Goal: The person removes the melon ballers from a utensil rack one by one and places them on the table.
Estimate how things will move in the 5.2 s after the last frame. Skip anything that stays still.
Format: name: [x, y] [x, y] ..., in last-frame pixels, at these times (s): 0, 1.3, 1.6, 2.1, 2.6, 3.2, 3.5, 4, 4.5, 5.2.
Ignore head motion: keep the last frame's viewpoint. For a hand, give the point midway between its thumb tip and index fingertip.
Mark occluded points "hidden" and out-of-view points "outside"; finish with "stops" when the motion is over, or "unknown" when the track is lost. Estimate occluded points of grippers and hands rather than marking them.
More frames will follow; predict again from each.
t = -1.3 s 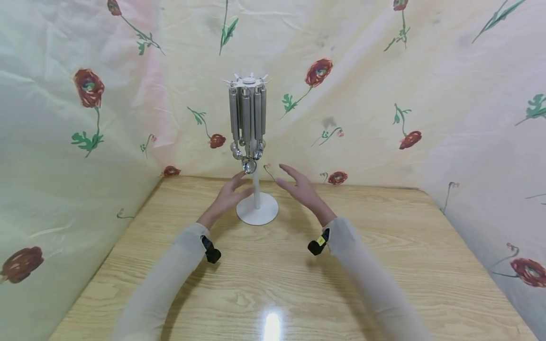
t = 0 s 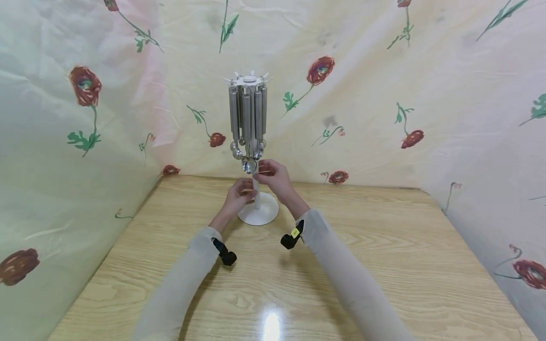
white utensil rack: [254, 155] [297, 160] [314, 161] [323, 160] stops
small steel melon baller: [235, 123] [281, 126] [303, 128] [316, 130] stops
small steel melon baller: hidden [277, 122] [301, 123] [312, 125] stops
large steel melon baller: [247, 131] [294, 133] [314, 135] [330, 139] stops
left hand: [264, 188] [304, 193] [316, 194] [322, 193] [323, 194] [306, 175] [296, 145] [313, 131] [322, 128] [325, 135]
right hand: [264, 170] [305, 175] [319, 176] [329, 178] [325, 177] [324, 178] [324, 178] [324, 182] [323, 187] [323, 187]

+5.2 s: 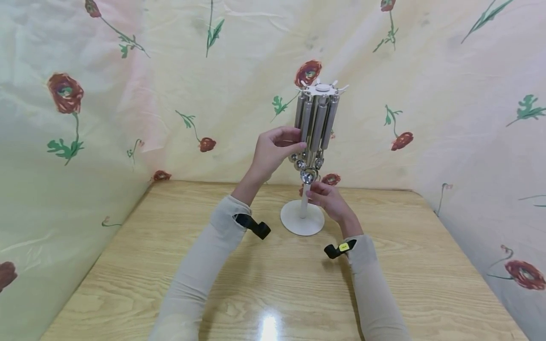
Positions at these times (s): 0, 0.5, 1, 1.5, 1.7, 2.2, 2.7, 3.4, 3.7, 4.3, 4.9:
small steel melon baller: [305, 133] [304, 132] [298, 130] [273, 152] [270, 161] [265, 181] [267, 195] [265, 204] [263, 206] stops
left hand: [312, 138] [312, 137] [306, 134] [282, 155] [279, 165] [273, 182] [276, 193] [275, 200] stops

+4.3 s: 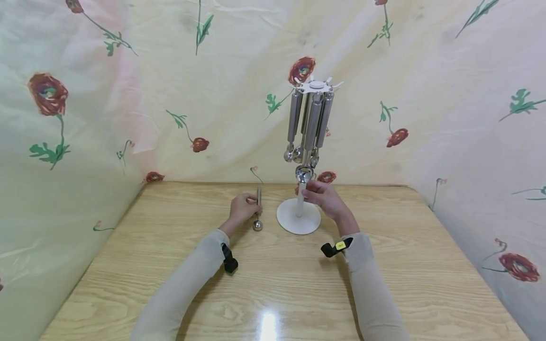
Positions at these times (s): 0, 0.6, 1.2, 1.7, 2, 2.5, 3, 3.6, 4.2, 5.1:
small steel melon baller: [293, 127] [293, 127] [293, 127] [293, 127] [293, 127] [293, 127] [293, 127] [290, 123] [276, 132] [245, 168]
left hand: [268, 204] [269, 203] [267, 197] [280, 154] [291, 137] [300, 134] [301, 134] [299, 130] [286, 138] [254, 173]

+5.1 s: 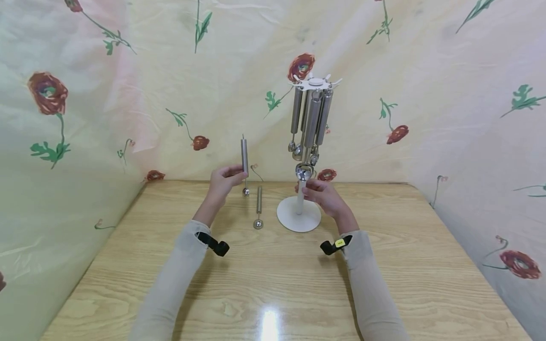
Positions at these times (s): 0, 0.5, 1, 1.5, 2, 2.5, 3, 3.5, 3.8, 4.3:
small steel melon baller: [245, 167] [242, 181] [246, 195] [247, 200] [248, 203] stops
left hand: [254, 171] [250, 183] [254, 197] [256, 199] [258, 203] [257, 204] [258, 203] [258, 203] [258, 203] [257, 195]

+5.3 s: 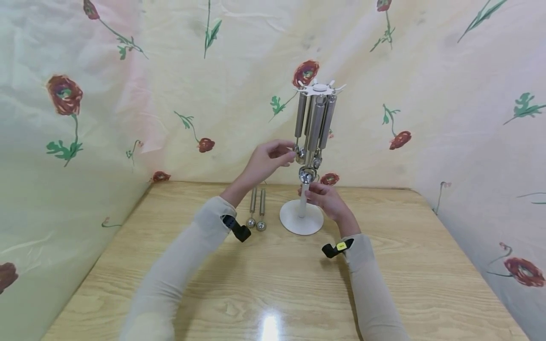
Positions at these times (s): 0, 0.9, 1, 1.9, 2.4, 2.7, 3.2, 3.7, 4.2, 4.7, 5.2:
large steel melon baller: [314, 139] [314, 140] [314, 140] [315, 140] [316, 138] [310, 140] [287, 160] [261, 178] [247, 188] [242, 196] [241, 200]
left hand: [305, 150] [319, 143] [321, 144] [321, 142] [323, 140] [318, 143] [296, 160] [270, 177] [257, 186] [251, 193] [251, 194]

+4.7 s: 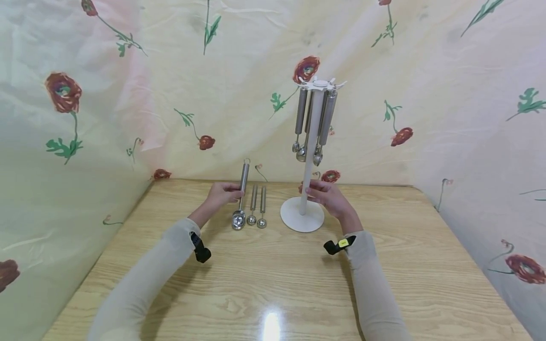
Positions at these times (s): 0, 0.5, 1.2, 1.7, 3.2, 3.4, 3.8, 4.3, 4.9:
large steel melon baller: [242, 194] [241, 198] [242, 201] [242, 204] [243, 205] [243, 205] [243, 206] [243, 206] hidden
left hand: [251, 191] [251, 192] [251, 195] [251, 197] [252, 199] [252, 199] [249, 198] [260, 174] [310, 141]

